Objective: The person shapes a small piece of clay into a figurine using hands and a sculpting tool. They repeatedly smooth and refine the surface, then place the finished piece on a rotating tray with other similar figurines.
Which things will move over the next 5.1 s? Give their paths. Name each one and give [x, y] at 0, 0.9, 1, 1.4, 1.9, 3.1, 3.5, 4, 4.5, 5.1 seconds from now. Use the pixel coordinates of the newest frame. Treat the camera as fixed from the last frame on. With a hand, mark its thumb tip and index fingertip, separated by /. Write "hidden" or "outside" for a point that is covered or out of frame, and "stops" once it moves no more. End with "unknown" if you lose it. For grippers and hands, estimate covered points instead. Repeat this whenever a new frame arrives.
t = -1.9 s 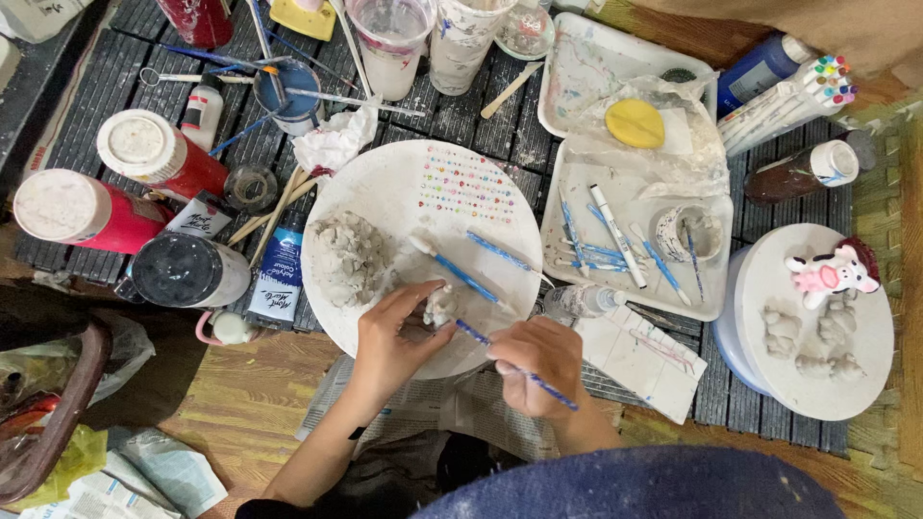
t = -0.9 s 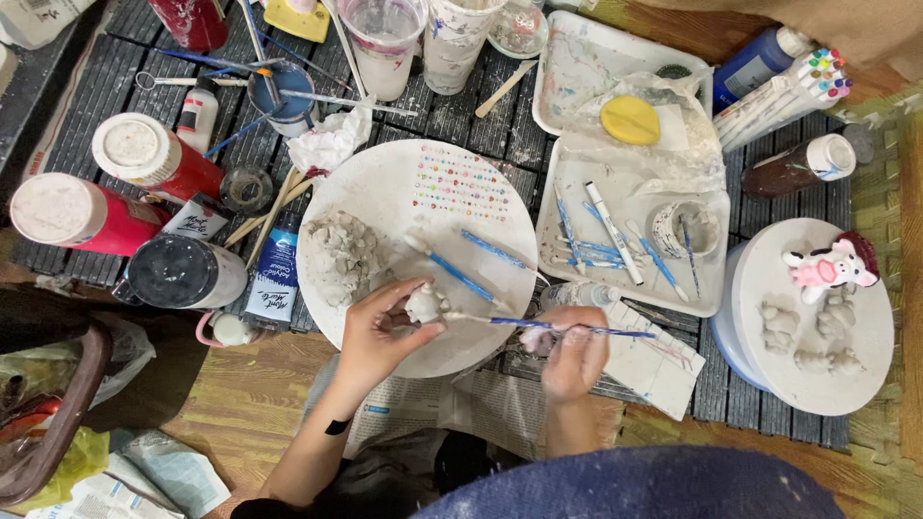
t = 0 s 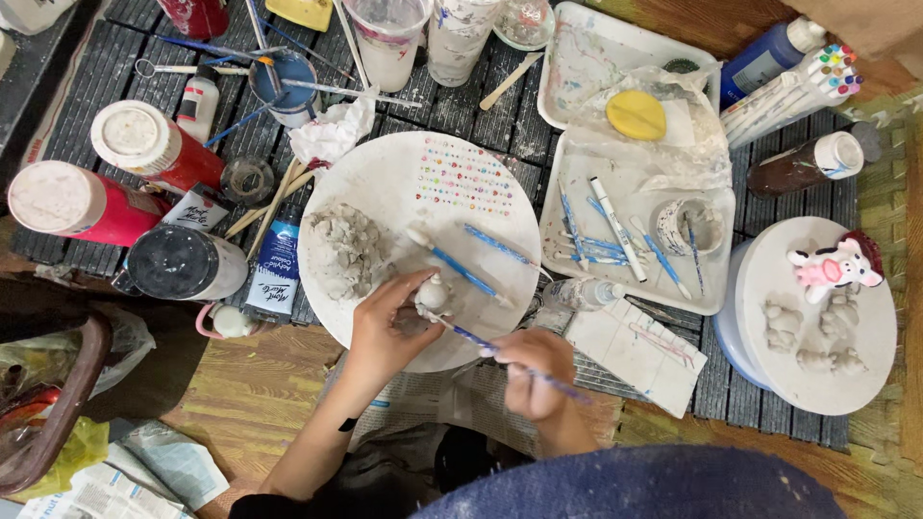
dark blue paintbrush: [512, 360] [532, 333] [530, 361] [486, 380] [494, 383] [499, 371] [507, 358] [547, 327] [552, 337] [562, 319]
right hand: [513, 356]/[504, 350] [560, 350]/[555, 335] [539, 369]/[539, 356] [483, 385]/[496, 391] [490, 388]/[493, 377] [476, 375]/[495, 358] [495, 353]/[504, 346] [563, 329]/[550, 321] [567, 343]/[556, 328] [576, 317]/[563, 310]

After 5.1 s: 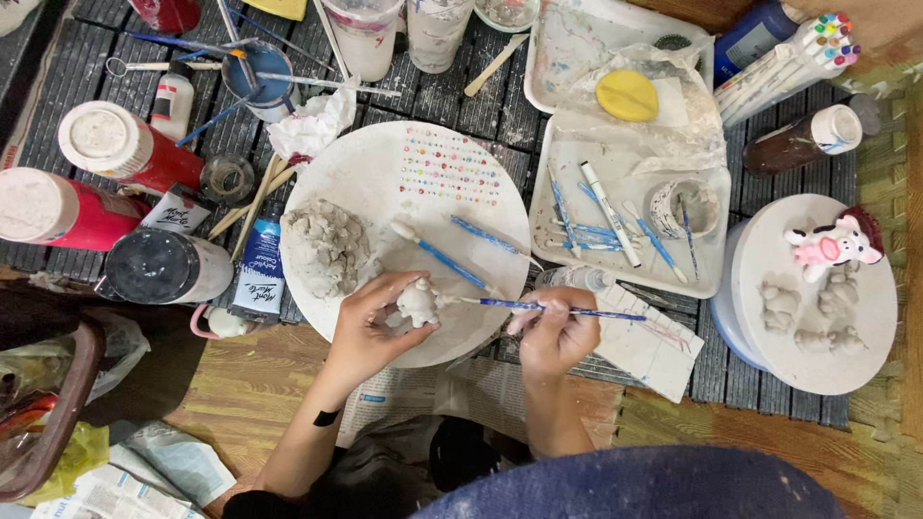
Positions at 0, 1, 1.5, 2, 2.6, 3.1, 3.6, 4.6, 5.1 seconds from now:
dark blue paintbrush: [544, 307] [495, 364] [495, 375] [427, 290] [386, 305] stops
small clear spray bottle: [575, 278] [575, 278] [575, 278] [575, 278] [527, 322] [460, 304] [576, 294] [565, 271] [565, 271]
left hand: [431, 328]/[427, 273] [435, 322]/[425, 270] [434, 320]/[424, 268] [428, 312]/[406, 262] [432, 311]/[412, 264] [427, 314]/[413, 258] [429, 319]/[412, 270] [433, 325]/[426, 277] [434, 326]/[428, 282]
right hand: [561, 304]/[549, 298] [517, 373]/[509, 353] [506, 371]/[502, 361] [492, 318]/[475, 305] [513, 327]/[538, 299] [470, 323]/[422, 304] [547, 290]/[597, 260] [434, 326]/[460, 292] [445, 300]/[449, 281]

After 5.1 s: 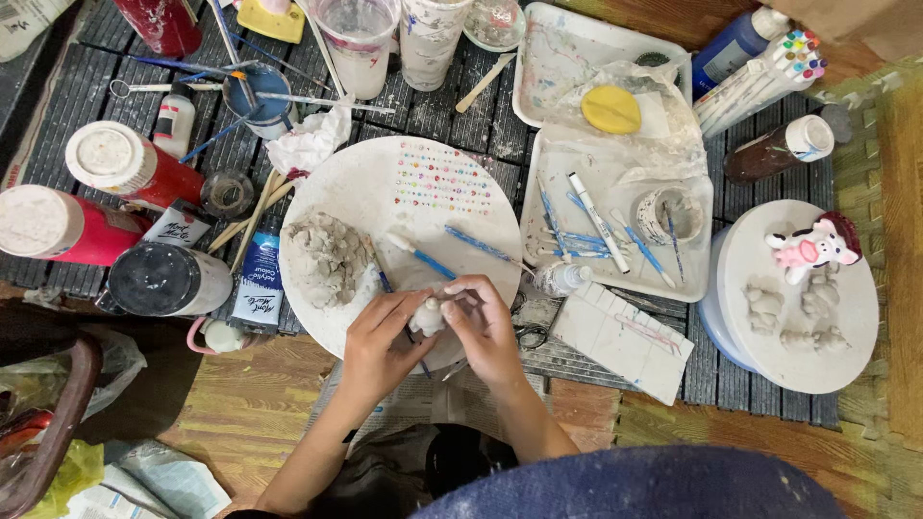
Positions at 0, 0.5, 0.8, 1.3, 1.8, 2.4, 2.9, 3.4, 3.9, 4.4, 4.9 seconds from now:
left hand: [433, 334]/[427, 290] [433, 337]/[422, 292] [437, 333]/[414, 295] [436, 339]/[421, 312] [434, 335]/[398, 281] [436, 339]/[420, 295] [439, 338]/[417, 296] [441, 334]/[414, 288] [443, 356]/[421, 294] [440, 346]/[421, 295] [445, 343]/[414, 298]
right hand: [443, 308]/[447, 290] [430, 323]/[435, 294] [437, 318]/[440, 291] [439, 320]/[441, 296] [433, 329]/[441, 292] [449, 309]/[447, 293] [457, 317]/[451, 299] [444, 335]/[444, 305] [449, 341]/[445, 310] [457, 333]/[457, 302] [459, 330]/[464, 316]

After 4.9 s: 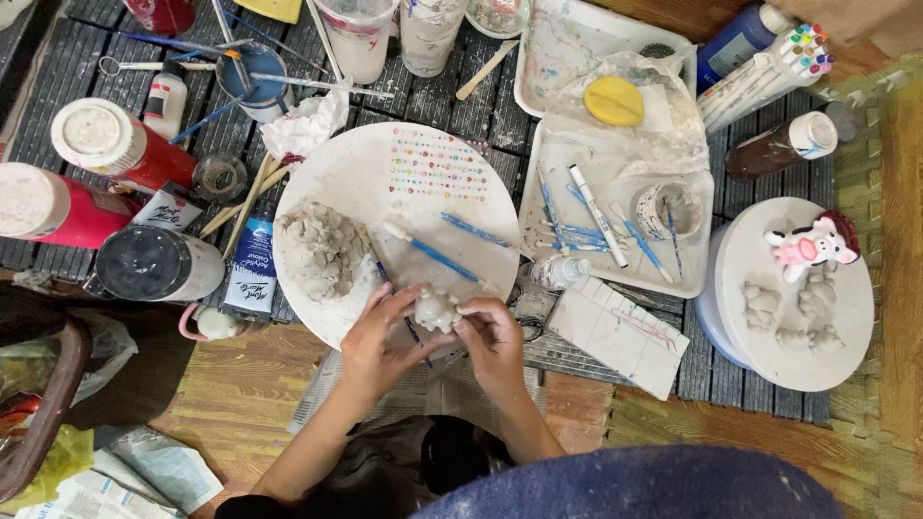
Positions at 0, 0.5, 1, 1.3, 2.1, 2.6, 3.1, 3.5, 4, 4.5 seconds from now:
small clay figurine: [436, 310] [438, 313] [442, 328] [442, 334] [454, 335] [452, 333] [454, 331] [444, 332] [433, 322] [436, 319]
left hand: [443, 337]/[411, 291] [435, 335]/[422, 284] [436, 348]/[433, 321] [426, 349]/[437, 321] [431, 342]/[440, 324] [429, 341]/[437, 334] [426, 335]/[425, 334] [427, 341]/[428, 339] [419, 325]/[421, 302] [418, 323]/[435, 293]
right hand: [457, 324]/[461, 310] [467, 321]/[468, 310] [473, 321]/[464, 312] [452, 339]/[458, 323] [466, 346]/[463, 317] [461, 360]/[457, 329] [476, 338]/[464, 314] [451, 328]/[433, 320] [445, 339]/[444, 311] [457, 325]/[449, 306]

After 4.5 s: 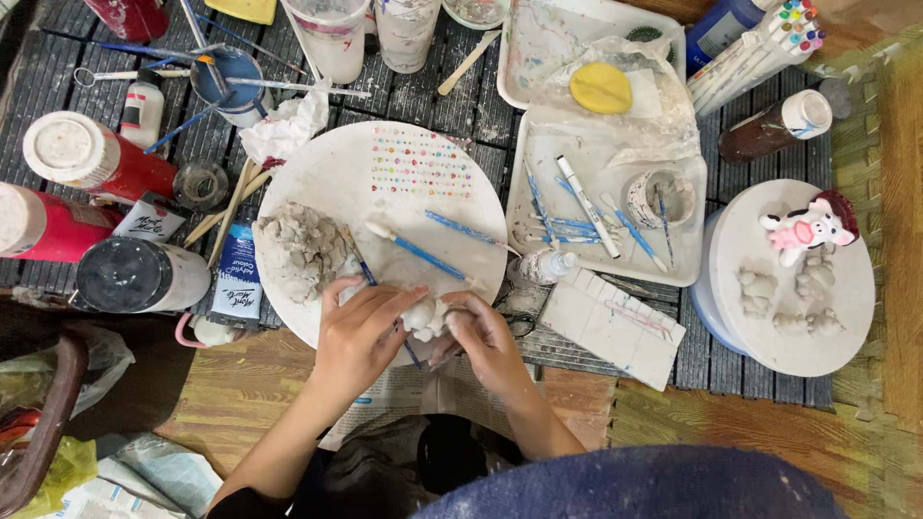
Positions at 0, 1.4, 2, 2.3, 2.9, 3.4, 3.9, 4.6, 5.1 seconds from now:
small clay figurine: [424, 317] [435, 325] [438, 322] [449, 326] [453, 311] [447, 310] [441, 317] stops
left hand: [406, 322]/[419, 291] [414, 327]/[436, 299] [417, 327]/[431, 288] [416, 322]/[412, 277] [412, 336]/[407, 304] [438, 345]/[429, 290] [444, 349]/[432, 292] [441, 344]/[433, 298] [426, 340]/[429, 298]
right hand: [446, 323]/[438, 303] [446, 313]/[439, 306] [455, 310]/[440, 310] [468, 316]/[447, 312] [461, 325]/[448, 298] [475, 320]/[453, 299] [460, 335]/[450, 296] [464, 325]/[447, 301] [455, 338]/[449, 302]

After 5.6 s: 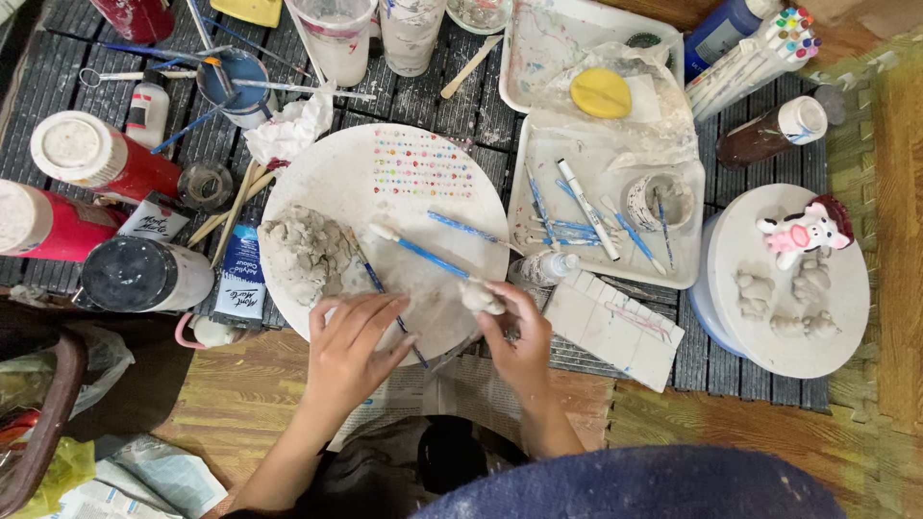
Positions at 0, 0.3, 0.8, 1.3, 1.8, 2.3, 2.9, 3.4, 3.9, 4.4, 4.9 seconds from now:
small clay figurine: [480, 298] [461, 305] [456, 329] stops
large lump of grey clay: [306, 254] [306, 254] [306, 254] [306, 254] [303, 249] [302, 232] [270, 256] [276, 262] [295, 256] [302, 273] [289, 259]
left hand: [414, 339]/[403, 301] [401, 335]/[398, 308] [398, 332]/[396, 309] [390, 325]/[390, 305] [335, 277]/[272, 222] [330, 242]/[292, 203] [225, 285]/[228, 231] [217, 292]/[220, 238] [304, 276]/[264, 225] [323, 270]/[301, 254] [233, 280]/[239, 222]
right hand: [477, 315]/[487, 286] [463, 316]/[470, 298] [468, 356]/[478, 335] [462, 369]/[470, 335] [403, 273]/[396, 229] [346, 234]/[310, 173] [257, 263]/[259, 248] [300, 289]/[250, 239] [331, 258]/[303, 180] [361, 266]/[313, 220] [337, 274]/[316, 237]

